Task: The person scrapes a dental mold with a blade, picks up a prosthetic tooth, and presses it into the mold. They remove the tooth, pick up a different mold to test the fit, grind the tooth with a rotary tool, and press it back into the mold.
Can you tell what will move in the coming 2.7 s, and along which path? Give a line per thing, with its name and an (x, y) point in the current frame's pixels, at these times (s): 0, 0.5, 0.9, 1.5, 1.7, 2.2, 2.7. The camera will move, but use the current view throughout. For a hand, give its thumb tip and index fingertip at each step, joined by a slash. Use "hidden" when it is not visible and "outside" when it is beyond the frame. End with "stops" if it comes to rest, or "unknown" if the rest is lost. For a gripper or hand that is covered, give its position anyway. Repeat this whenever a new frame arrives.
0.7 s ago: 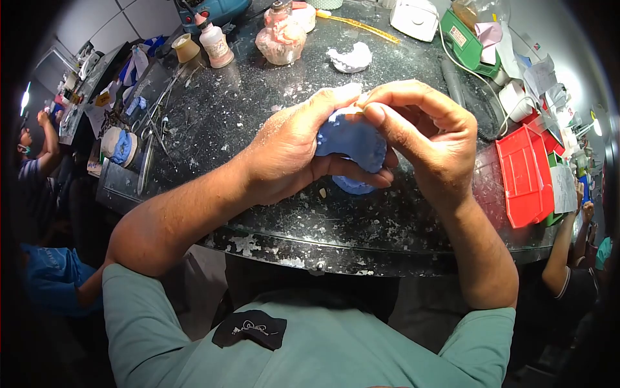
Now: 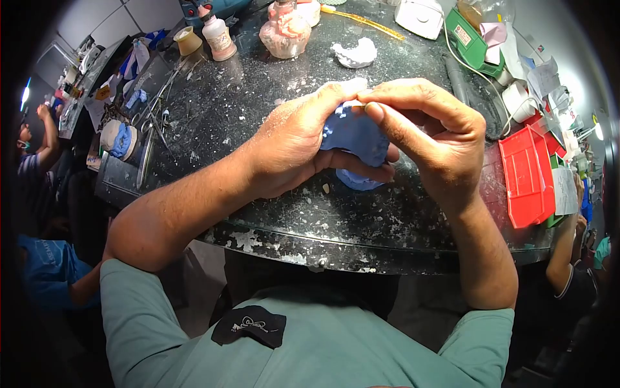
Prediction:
blue upper dental mold: (355, 134) (351, 137) (356, 132) (346, 102) (341, 112) (332, 110) (335, 128)
small ivory prosthetic tooth: (357, 108) (354, 112) (361, 107) (354, 78) (352, 104) (343, 123) (343, 139)
left hand: (343, 71)/(385, 100) (343, 76)/(376, 105) (342, 74)/(381, 105) (308, 65)/(379, 73) (306, 55)/(377, 84) (327, 95)/(356, 70) (343, 130)/(360, 71)
right hand: (373, 115)/(371, 97) (370, 119)/(371, 105) (388, 108)/(375, 99) (382, 103)/(389, 68) (374, 118)/(382, 77) (358, 140)/(362, 109) (369, 142)/(351, 121)

